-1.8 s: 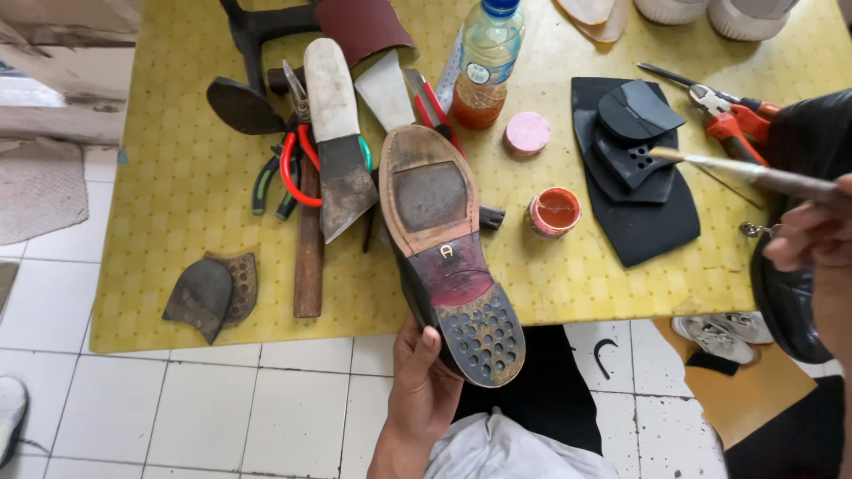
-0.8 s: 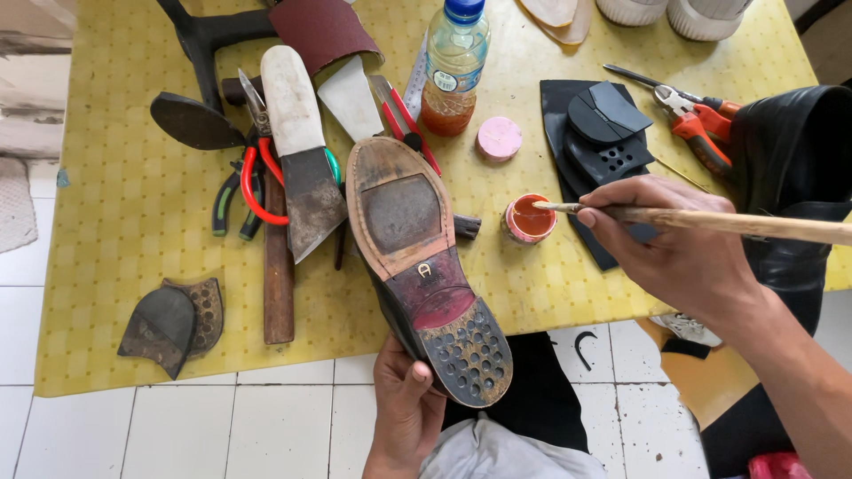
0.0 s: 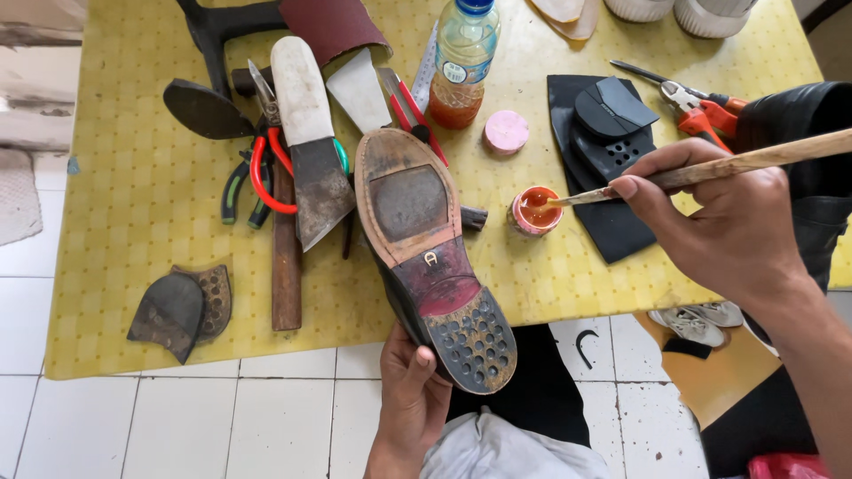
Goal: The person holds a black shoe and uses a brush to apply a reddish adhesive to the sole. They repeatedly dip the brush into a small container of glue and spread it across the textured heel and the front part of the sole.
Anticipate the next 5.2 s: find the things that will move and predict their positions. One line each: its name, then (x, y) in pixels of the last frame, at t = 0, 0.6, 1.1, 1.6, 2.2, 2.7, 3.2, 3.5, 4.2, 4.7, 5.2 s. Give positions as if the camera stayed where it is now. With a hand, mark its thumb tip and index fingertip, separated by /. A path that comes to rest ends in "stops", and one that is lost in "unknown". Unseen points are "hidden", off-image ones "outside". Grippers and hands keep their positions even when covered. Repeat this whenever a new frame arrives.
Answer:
black shoe with tan and maroon sole: (430, 259) (433, 265) (433, 266) (433, 264) (429, 264) (441, 265) (441, 264) (437, 265) (444, 264) (441, 263) (442, 276)
long wooden-handled brush: (719, 168) (721, 182) (730, 209) (662, 338) (617, 433) (642, 395) (650, 367) (680, 372) (670, 323) (684, 398) (711, 354)
right hand: (622, 189)/(635, 200) (623, 193)/(624, 196) (599, 247)/(604, 247) (564, 373)/(562, 355) (524, 414)/(515, 405) (552, 408)/(546, 401) (552, 376)/(548, 361) (579, 385)/(571, 372) (552, 358)/(546, 343) (587, 397)/(581, 386) (613, 380)/(606, 362)

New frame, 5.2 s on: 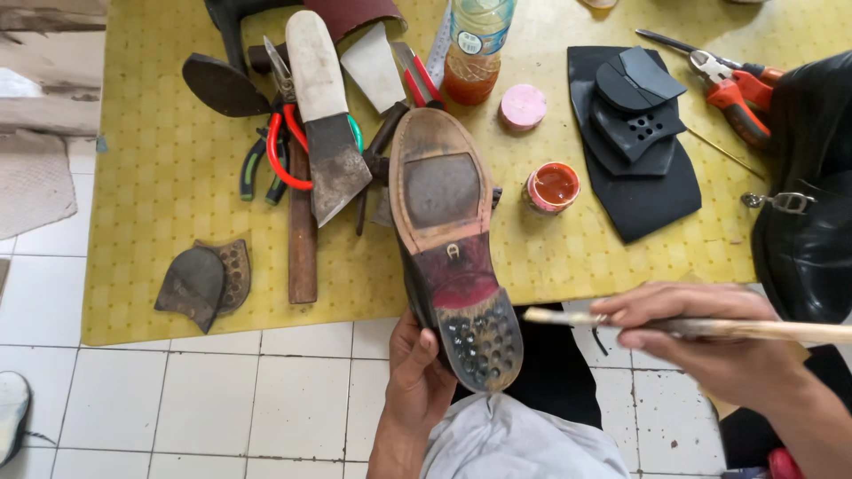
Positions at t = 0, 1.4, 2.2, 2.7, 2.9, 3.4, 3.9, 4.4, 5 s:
black shoe with tan and maroon sole: (453, 251) (435, 375) (419, 355) (398, 370) (429, 344) (437, 292) (427, 274) stops
long wooden-handled brush: (726, 327) (722, 157) (736, 153) (707, 161) (720, 161) (725, 174) (713, 333) (644, 379) (627, 382)
left hand: (432, 340)/(444, 297) (383, 407)/(427, 371) (384, 473)/(394, 351) outside/(370, 360) (383, 444)/(397, 357) (399, 358)/(428, 326) (391, 335)/(420, 298) (395, 335)/(423, 308) (393, 334)/(420, 298)
right hand: (623, 354)/(617, 336) (629, 180)/(649, 169) (634, 181)/(652, 172) (624, 183)/(642, 173) (626, 187)/(642, 175) (626, 196)/(639, 191) (660, 358)/(649, 343) (554, 391)/(553, 380) (539, 422)/(537, 420)

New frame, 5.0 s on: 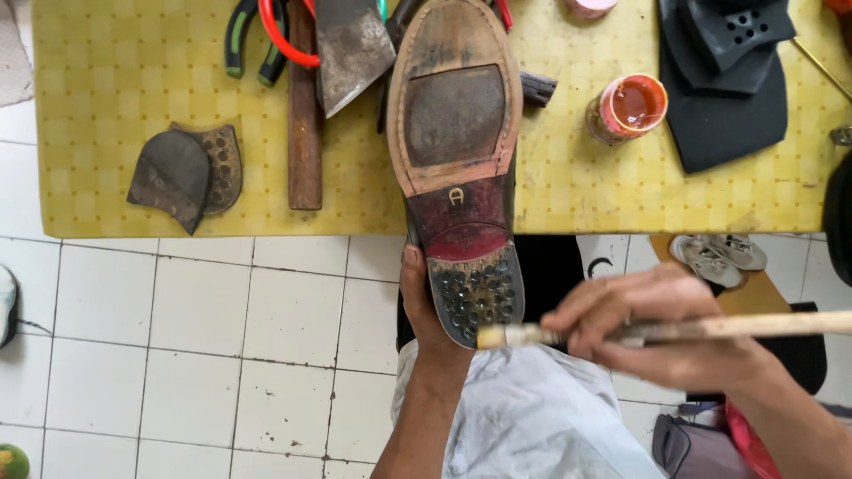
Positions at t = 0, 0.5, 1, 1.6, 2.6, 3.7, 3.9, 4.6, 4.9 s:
black shoe with tan and maroon sole: (457, 190) (461, 189) (491, 155) (491, 144) (523, 131) (513, 116) (518, 134) (558, 135) (546, 133)
long wooden-handled brush: (692, 329) (699, 331) outside outside outside hidden outside outside hidden
left hand: (412, 254)/(444, 217) (414, 252)/(451, 219) (411, 199)/(452, 144) (415, 192)/(458, 130) (440, 179)/(480, 103) (452, 157)/(533, 81) (426, 170)/(478, 93) (466, 171)/(516, 81) (459, 174)/(504, 90)
right hand: (575, 361)/(574, 360) (598, 342)/(606, 332) outside outside outside unknown

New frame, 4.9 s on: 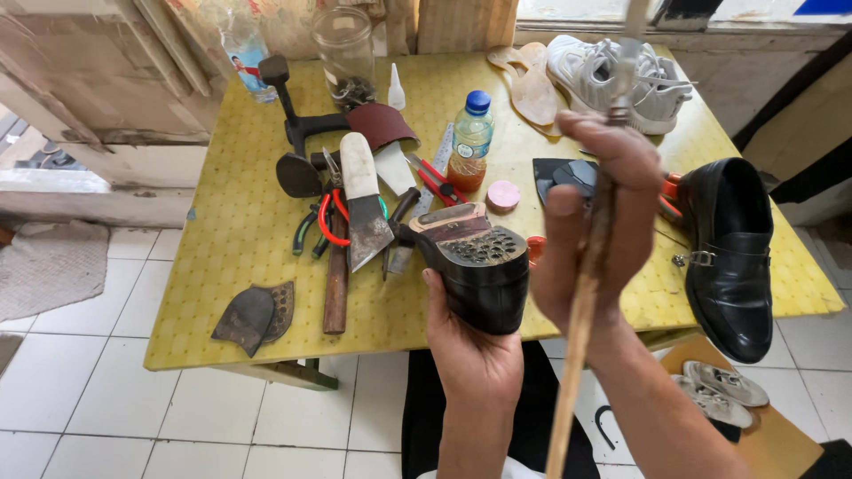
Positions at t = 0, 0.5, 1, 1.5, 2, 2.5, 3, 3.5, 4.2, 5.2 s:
black shoe with tan and maroon sole: (473, 259) (471, 258) (471, 265) (464, 265) (467, 258) (472, 263) (469, 260) (462, 264) (451, 254) (459, 283)
long wooden-handled brush: (596, 239) (610, 244) (607, 249) (577, 248) (557, 257) (550, 256) (545, 251) (574, 239) (522, 253) (645, 231)
left hand: (428, 281)/(450, 243) (427, 281)/(447, 244) (426, 285)/(450, 249) (417, 290)/(442, 255) (428, 283)/(455, 247) (437, 287)/(472, 247) (432, 286)/(458, 245) (421, 294)/(444, 265) (422, 283)/(464, 229) (418, 320)/(441, 304)
right hand: (568, 203)/(581, 148) (599, 187)/(610, 142) (604, 195)/(611, 162) (562, 214)/(565, 179) (537, 262)/(536, 215) (504, 249)/(517, 210) (507, 262)/(519, 230) (532, 249)/(554, 216) (495, 266)/(497, 238) (698, 193)/(615, 162)

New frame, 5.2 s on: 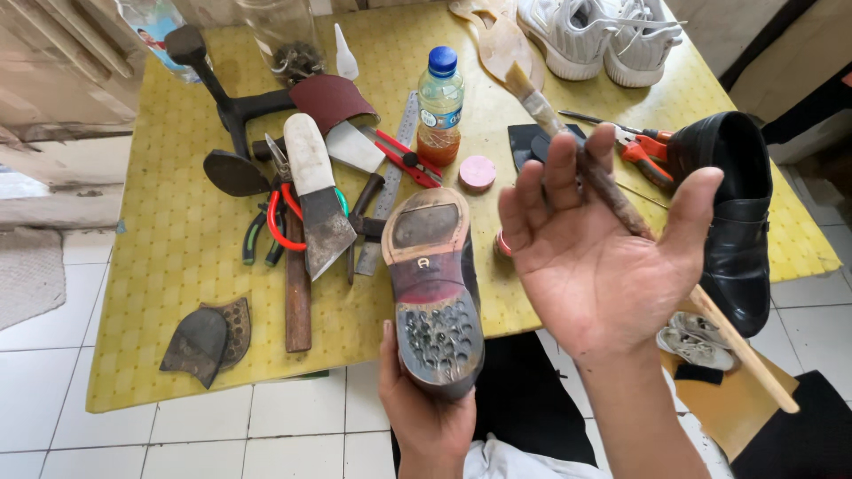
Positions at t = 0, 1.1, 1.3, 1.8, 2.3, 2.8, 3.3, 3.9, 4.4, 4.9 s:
black shoe with tan and maroon sole: (431, 285) (438, 310) (438, 313) (436, 318) (436, 313) (443, 307) stops
long wooden-handled brush: (646, 237) (652, 230) (647, 218) (634, 192) (629, 214) (634, 331) (608, 361) (617, 365) (598, 452) (603, 435)
left hand: (388, 333)/(413, 310) (400, 365)/(434, 343) (398, 366)/(429, 342) (396, 371)/(430, 340) (396, 365)/(431, 336) (403, 363)/(433, 339) stops
right hand: (713, 186)/(604, 148) (581, 237)/(585, 224) (563, 243)/(567, 234) (553, 229)/(561, 223) (566, 237)/(578, 231) (593, 369)/(596, 358) (531, 388)/(538, 384) (529, 400)/(537, 391) (500, 439)/(505, 429) (502, 432)/(512, 421)

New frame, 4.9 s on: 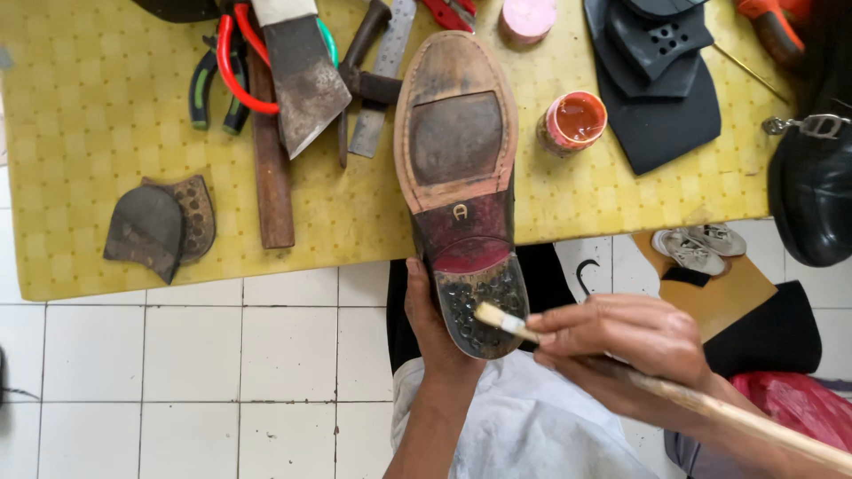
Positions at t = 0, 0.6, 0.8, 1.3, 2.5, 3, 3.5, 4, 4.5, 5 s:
long wooden-handled brush: (672, 391) (695, 353) (715, 338) (711, 285) (700, 352) (695, 354) (701, 312) (686, 337) (798, 252) (806, 143)
left hand: (410, 270)/(441, 241) (409, 273)/(444, 235) (409, 272)/(445, 232) (404, 281)/(428, 238) (411, 269)/(444, 232) (412, 268)/(445, 236) (406, 270)/(437, 234) (415, 270)/(449, 237) (412, 266)/(445, 229) (407, 274)/(446, 259)
right hand: (535, 369)/(547, 357) (566, 349)/(581, 341) (582, 359)/(586, 351) (583, 308)/(585, 297) (574, 382)/(580, 380) (590, 377)/(590, 380) (618, 341)/(615, 338) (565, 348)/(563, 338) (676, 234)/(697, 225) (610, 132)/(622, 130)

